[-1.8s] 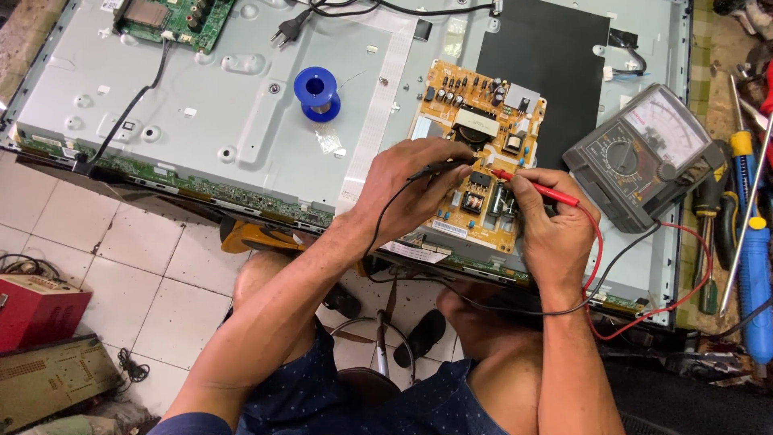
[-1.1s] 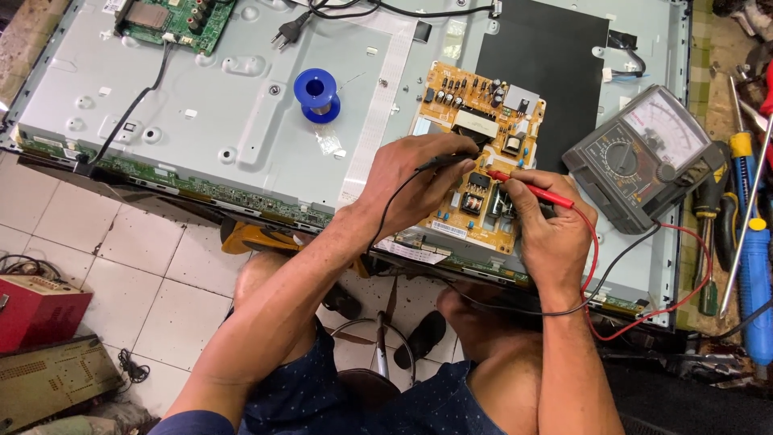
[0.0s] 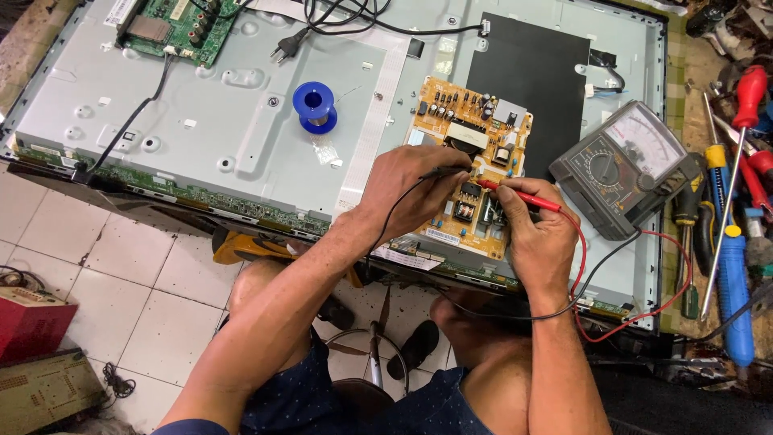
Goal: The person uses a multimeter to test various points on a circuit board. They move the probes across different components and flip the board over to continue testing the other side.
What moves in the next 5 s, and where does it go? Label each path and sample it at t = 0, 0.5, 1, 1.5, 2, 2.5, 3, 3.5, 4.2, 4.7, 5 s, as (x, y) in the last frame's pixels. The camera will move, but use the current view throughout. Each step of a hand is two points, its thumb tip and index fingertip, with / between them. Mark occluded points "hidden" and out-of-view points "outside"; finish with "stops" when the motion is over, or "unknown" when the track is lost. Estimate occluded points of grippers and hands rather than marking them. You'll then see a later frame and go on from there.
red multimeter probe: (523, 196) (528, 190) (502, 188) (503, 184) (507, 180) (509, 163) (502, 164) (501, 163) (507, 162) (499, 164) (506, 163)
left hand: (462, 171)/(474, 164) (456, 171)/(467, 166) (455, 175)/(465, 169) (458, 182)/(467, 173) (458, 182)/(470, 174) (457, 183)/(463, 177) stops
right hand: (499, 189)/(501, 186) (507, 174)/(506, 177) (480, 173)/(488, 173) (481, 171)/(489, 173) (480, 166)/(491, 173) (496, 149)/(500, 165) (484, 151)/(495, 165) stops

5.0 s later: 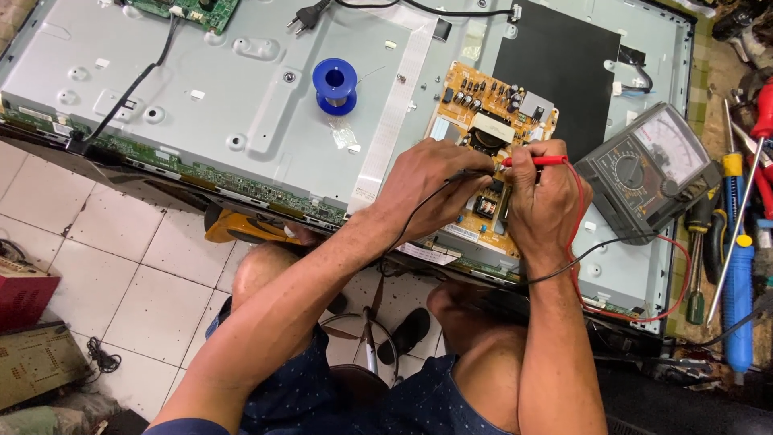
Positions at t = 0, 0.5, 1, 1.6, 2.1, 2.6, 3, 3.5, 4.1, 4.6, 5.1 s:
red multimeter probe: (537, 161) (534, 154) (544, 154) (542, 153) (565, 162) (553, 163) (553, 165) (551, 165) (553, 167) (556, 169) (608, 179)
black multimeter probe: (469, 173) (468, 174) (468, 174) (466, 173) (462, 162) (468, 159) (470, 157) (472, 154) (473, 156) (453, 154) (433, 171)
left hand: (487, 176)/(492, 173) (486, 175)/(494, 173) (486, 175)/(493, 172) (484, 180)/(497, 172) (486, 163)/(499, 156) (490, 159)/(500, 156) (490, 159)/(498, 155) (490, 154)/(498, 154) (490, 159)/(505, 158) (474, 151)/(491, 140) (462, 165)/(478, 155)
right hand: (517, 146)/(520, 164) (508, 146)/(509, 157) (525, 143)/(512, 157) (518, 143)/(517, 154) (543, 151)/(521, 163) (536, 151)/(515, 165) (533, 155)/(513, 167) (531, 151)/(515, 165) (534, 153)/(517, 168) (538, 155)/(518, 166) (599, 161)/(571, 157)

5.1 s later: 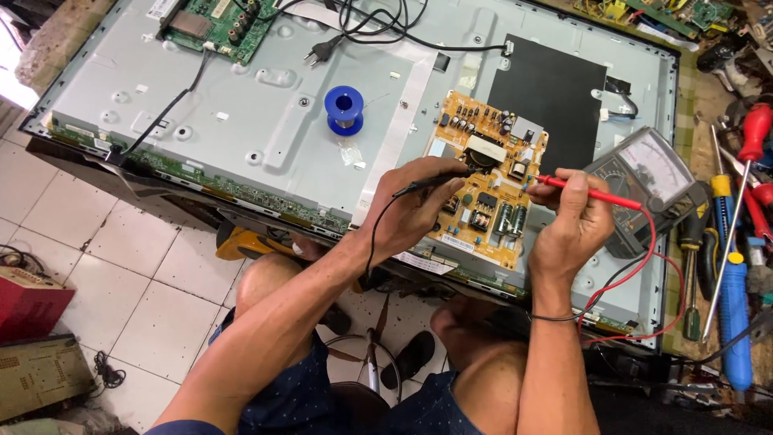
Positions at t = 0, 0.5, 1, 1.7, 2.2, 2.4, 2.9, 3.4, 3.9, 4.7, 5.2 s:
yellow and green power circuit board: (481, 179) (481, 179) (481, 179) (481, 179) (481, 179) (481, 179) (481, 179) (481, 179) (480, 178) (589, 139) (501, 127)
red multimeter probe: (591, 192) (602, 196) (605, 199) (595, 214) (581, 211) (583, 212) (582, 210) (562, 217) (435, 200) hidden hidden
black multimeter probe: (430, 182) (434, 184) (423, 177) (396, 171) (503, 194) (511, 186) (507, 190) (371, 153) (425, 157) (401, 164) (364, 159)
left hand: (456, 178)/(470, 168) (459, 180)/(471, 170) (450, 172)/(463, 158) (423, 171)/(434, 150) (512, 195)/(527, 195) (522, 187)/(536, 188) (523, 194)/(535, 192) (398, 147)/(398, 155) (405, 188)/(396, 203) (432, 175)/(449, 150) (417, 144)/(414, 115)
right hand: (581, 175)/(558, 173) (592, 178)/(572, 169) (600, 182)/(587, 168) (584, 199)/(566, 196) (564, 194)/(551, 204) (567, 194)/(553, 203) (567, 192)/(555, 201) (545, 198)/(540, 187) (391, 240)/(416, 188) (668, 247)/(660, 167) (616, 214)/(586, 195)

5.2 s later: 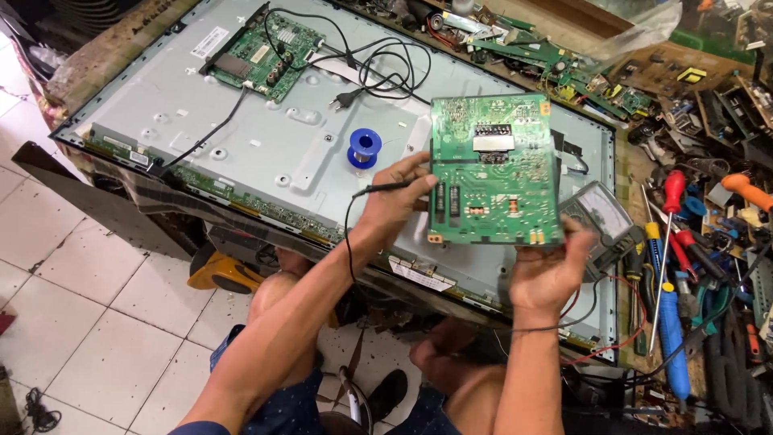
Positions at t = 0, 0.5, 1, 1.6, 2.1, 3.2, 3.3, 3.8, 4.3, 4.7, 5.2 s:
yellow and green power circuit board: (494, 170) (468, 197) (463, 205) (474, 209) (474, 210) stops
red multimeter probe: hidden (541, 260) (539, 262) (541, 245) (561, 239) (512, 216) stops
black multimeter probe: (390, 186) (399, 188) (401, 195) (411, 195) (418, 206) (412, 186) (409, 184) (417, 182) (425, 185) (429, 188) (431, 188)
left hand: (437, 176)/(431, 154) (428, 188)/(428, 169) (422, 195)/(423, 177) (433, 196)/(438, 177) (440, 193)/(438, 184) (447, 183)/(450, 188) (449, 186)/(449, 186) (452, 190)/(451, 190) (456, 195)/(454, 193) (458, 199)/(457, 193) (462, 199)/(459, 195)
right hand: (588, 236)/(564, 222) (514, 241)/(515, 247) (512, 245)/(515, 250) (511, 239)/(522, 231) (549, 219)/(544, 202) (490, 209)/(491, 209) stops

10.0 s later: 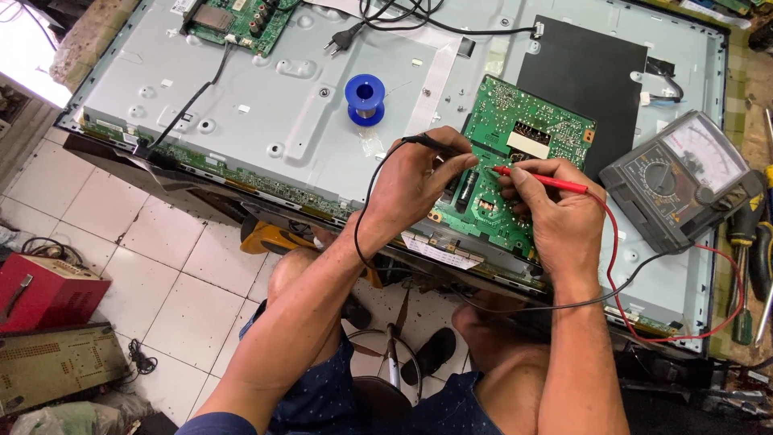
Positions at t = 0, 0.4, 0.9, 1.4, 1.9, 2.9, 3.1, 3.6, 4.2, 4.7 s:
black multimeter probe: (435, 145) (435, 145) (437, 146) (437, 145) (435, 145) (423, 137) (420, 136) (422, 139) (430, 142) (429, 144)
left hand: (476, 158)/(473, 154) (472, 156)/(473, 153) (470, 156)/(473, 153) (470, 157)/(472, 152) (470, 157)/(472, 153) (466, 143)/(463, 143) (459, 139)/(457, 141) (458, 143)/(457, 143) (464, 148)/(466, 147) (473, 152)/(470, 146)

